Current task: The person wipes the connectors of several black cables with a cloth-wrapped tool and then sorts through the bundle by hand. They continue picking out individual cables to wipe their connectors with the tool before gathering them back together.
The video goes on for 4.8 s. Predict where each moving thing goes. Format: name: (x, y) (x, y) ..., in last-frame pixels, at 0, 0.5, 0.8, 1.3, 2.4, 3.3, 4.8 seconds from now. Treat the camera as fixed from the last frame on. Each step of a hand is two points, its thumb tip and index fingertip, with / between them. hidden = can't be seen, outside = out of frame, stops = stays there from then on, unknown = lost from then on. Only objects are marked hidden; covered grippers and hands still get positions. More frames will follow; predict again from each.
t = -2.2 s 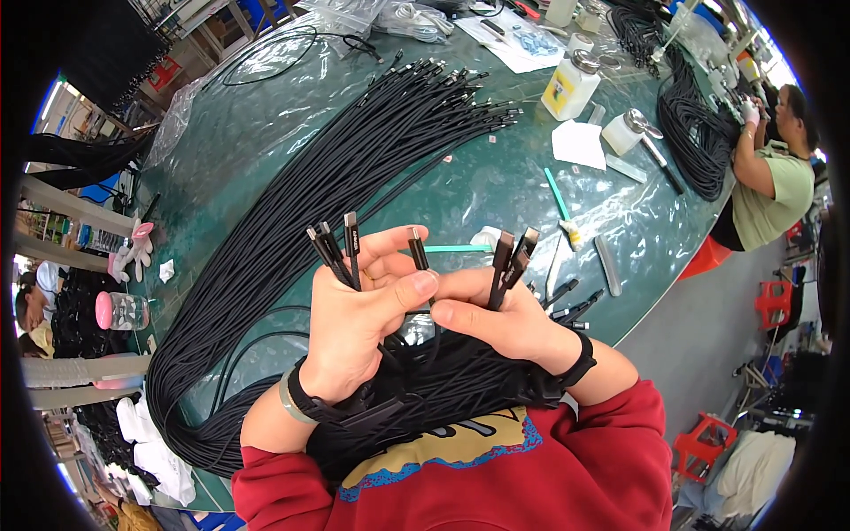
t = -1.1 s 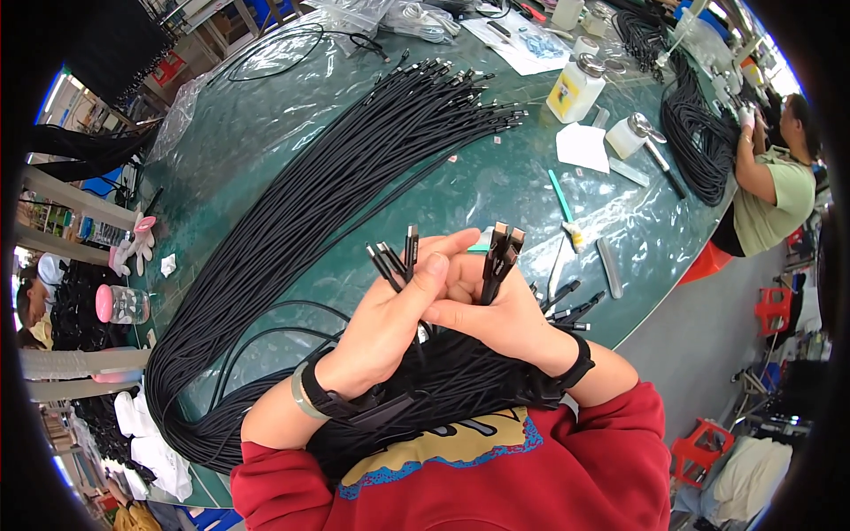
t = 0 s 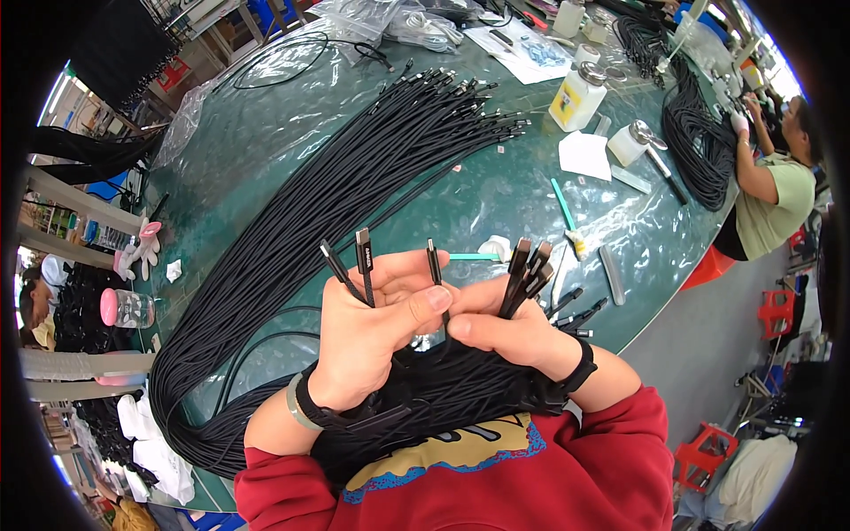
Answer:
handful of black USB cables: (437, 276) (446, 281) (492, 291) (508, 278) (494, 274) (488, 290) (499, 277)
left hand: (441, 291)/(438, 256) (442, 291)/(449, 254) (434, 265)/(467, 249) (402, 265)/(437, 234) (446, 282)/(452, 250) (442, 260)/(479, 263) (437, 299)/(439, 267)
right hand: (448, 326)/(450, 331) (437, 335)/(445, 320) (435, 329)/(447, 320) (442, 321)/(435, 308) (436, 325)/(439, 306) (427, 306)/(438, 315) (433, 332)/(480, 314)

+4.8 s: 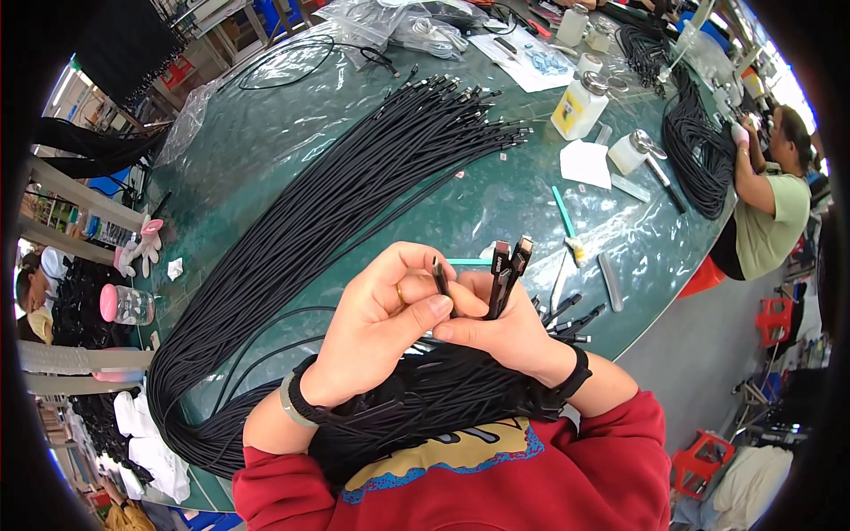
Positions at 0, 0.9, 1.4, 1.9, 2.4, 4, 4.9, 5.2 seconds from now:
handful of black USB cables: (502, 283) (503, 366) (512, 417) (465, 373) (453, 384) (455, 369) stops
grey buffing file: (610, 281) (610, 281) (610, 281) (607, 280) (577, 368) (562, 380) (572, 339) (547, 378)
left hand: (442, 303)/(445, 272) (518, 371)/(510, 386) (540, 421)/(533, 419) (515, 376)/(528, 352) (508, 383)/(517, 372) (494, 367)/(504, 386) (506, 375)/(504, 399) (503, 370)/(503, 402)
right hand: (436, 335)/(483, 318) (525, 334)/(517, 296) (522, 433)/(494, 383) (610, 277)/(619, 268) (579, 369)/(575, 357) (552, 368)/(548, 347) (542, 315)/(547, 293) (517, 372)/(538, 344)

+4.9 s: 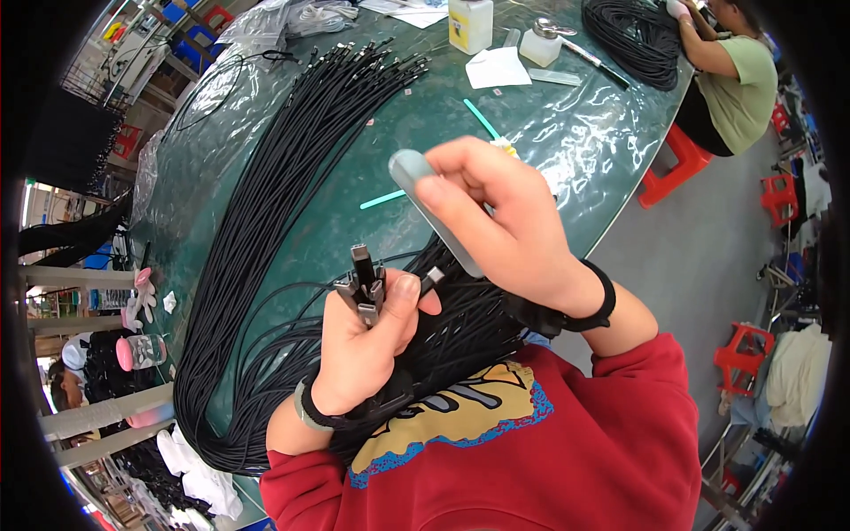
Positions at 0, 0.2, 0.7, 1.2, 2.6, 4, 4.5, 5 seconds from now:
handful of black USB cables: (367, 289) (357, 289) (343, 277) (359, 287) (326, 278) (341, 300) stops
grey buffing file: (436, 212) (394, 253) (465, 257) (415, 218) hidden (567, 159) stops
white cloth-wrapped blade tool: (495, 178) (495, 178) (495, 178) hidden (484, 198) (499, 278) (511, 273) (519, 261)
left hand: (411, 280)/(429, 309) (402, 275)/(423, 311) (393, 274)/(419, 286) (414, 290)/(423, 291) (378, 256)/(396, 243) (405, 281)/(403, 269) (406, 282)/(402, 269) (404, 280)/(407, 260)
right hand: (413, 203)/(413, 181) (396, 266)/(398, 229) (459, 259)/(457, 236) (402, 217)/(407, 199) (503, 168)/(503, 166) (432, 279)/(433, 273) (437, 272)/(439, 269) (438, 264)/(439, 256)

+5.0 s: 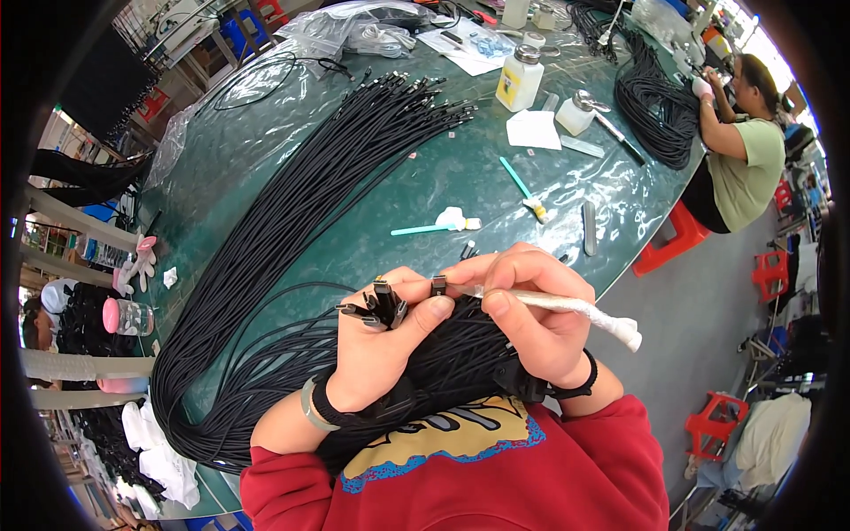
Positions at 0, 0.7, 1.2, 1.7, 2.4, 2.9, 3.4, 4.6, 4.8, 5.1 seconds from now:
grey buffing file: (588, 227) (588, 227) (588, 227) (588, 227) (588, 227) (588, 227) (588, 227) (459, 289) (500, 302) (472, 299)
white cloth-wrapped blade tool: (555, 304) (555, 310) (550, 315) (550, 317) (555, 317) (557, 315) (509, 197) (511, 216) stops
left hand: (445, 306)/(450, 289) (430, 293)/(445, 279) (433, 299)/(450, 279) (436, 300)/(454, 281) (435, 297)/(454, 281) (430, 296)/(445, 286) (440, 293)/(458, 299) (440, 310)/(455, 312) (435, 299)/(450, 305) (436, 304)/(452, 307)
right hand: (489, 296)/(488, 290) (504, 307)/(495, 296) (489, 307)/(487, 297) (486, 307)/(485, 302) (492, 308)/(493, 308) (494, 303)/(495, 308) (504, 244)/(520, 237) (472, 298)/(457, 282) (501, 308)/(487, 286) (490, 303)/(478, 283)

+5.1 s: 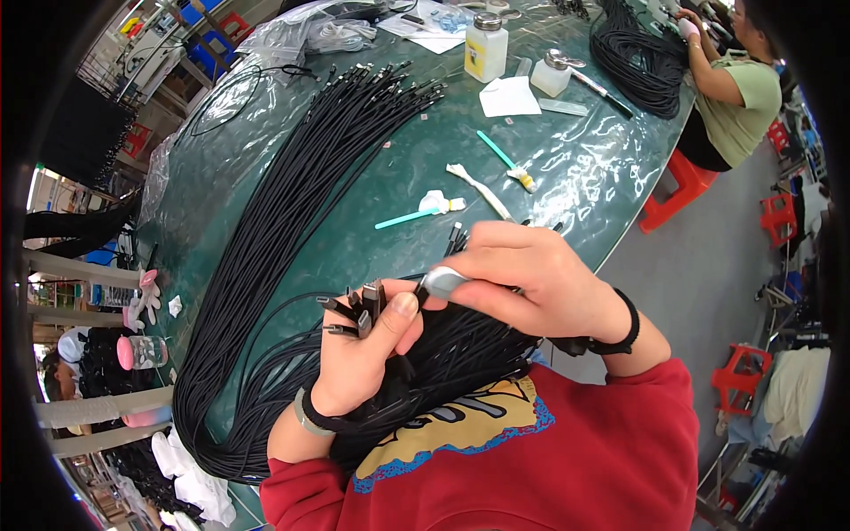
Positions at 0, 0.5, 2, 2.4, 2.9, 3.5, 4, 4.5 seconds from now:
handful of black USB cables: (363, 312) (359, 309) (410, 368) (385, 352) (372, 299) (390, 292) (410, 300) (393, 316)
grey buffing file: (454, 285) (484, 303) (473, 254) (456, 287) (509, 227) (550, 204) (578, 189) (578, 189)
left hand: (412, 298)/(433, 297) (430, 311)/(423, 294) (445, 330)/(444, 318) (431, 321)/(427, 313) (416, 287)/(437, 307) (432, 276)/(451, 278) (466, 319)/(463, 317) (444, 306)/(456, 297)
right hand: (472, 287)/(454, 269) (481, 295)/(465, 267) (449, 222)/(448, 212) (451, 289)/(440, 262) (512, 230)/(508, 212) (509, 217)/(502, 199) (450, 308)/(438, 288) (462, 303)/(432, 277)

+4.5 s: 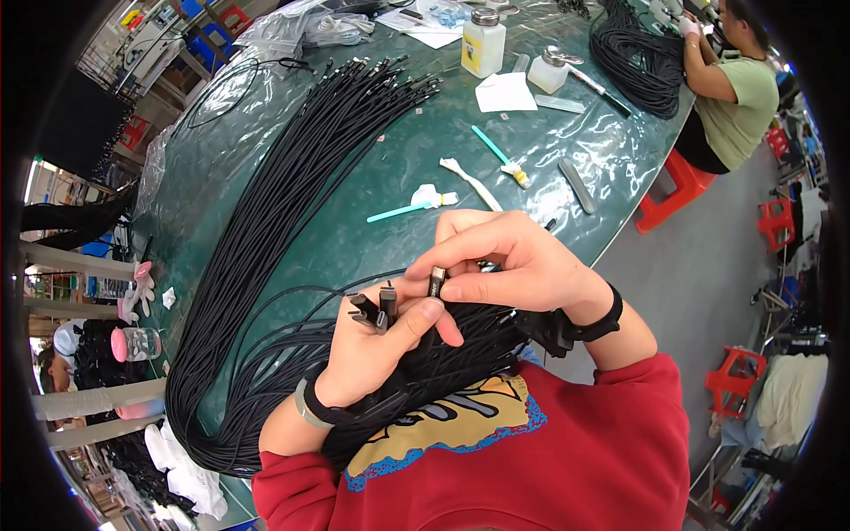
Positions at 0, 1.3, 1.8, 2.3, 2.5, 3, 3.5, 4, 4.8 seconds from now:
handful of black USB cables: (381, 309) (364, 310) (365, 311) (365, 312) (365, 312) (354, 306) (354, 309) (366, 327) (394, 344)
grey buffing file: (576, 185) (576, 185) (576, 185) (576, 185) (576, 185) (576, 185) (575, 179) (574, 176) (403, 247)
white cloth-wrapped blade tool: (473, 185) (551, 273) (539, 292) (539, 297) (539, 299) (554, 250) (515, 197) stops
left hand: (432, 300)/(445, 292) (436, 312)/(437, 292) (438, 316)/(434, 298) (438, 316)/(435, 298) (437, 316)/(434, 298) (429, 305)/(429, 288) (414, 300)/(433, 292) (431, 314)/(444, 304) (450, 333)/(457, 320)
right hand: (450, 298)/(420, 271) (494, 292)/(494, 278) (467, 309)/(471, 294) (463, 312)/(466, 299) (462, 310)/(464, 299) (472, 256)/(474, 252) (533, 186)/(545, 174) (572, 181)/(580, 179) (429, 264)/(414, 233)

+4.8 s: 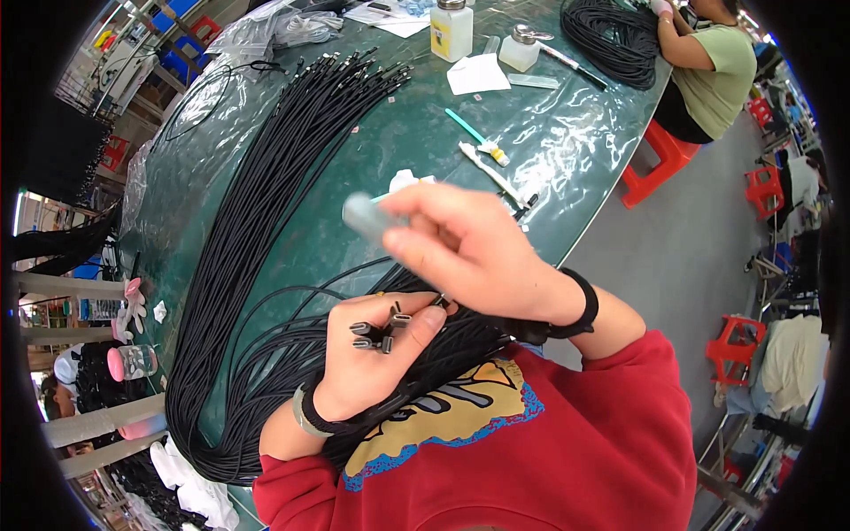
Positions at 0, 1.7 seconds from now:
handful of black USB cables: (381, 331) (361, 316)
grey buffing file: (381, 228) (417, 267)
left hand: (439, 315)/(444, 301) (410, 292)/(429, 305)
right hand: (409, 244)/(391, 214) (432, 278)/(411, 251)

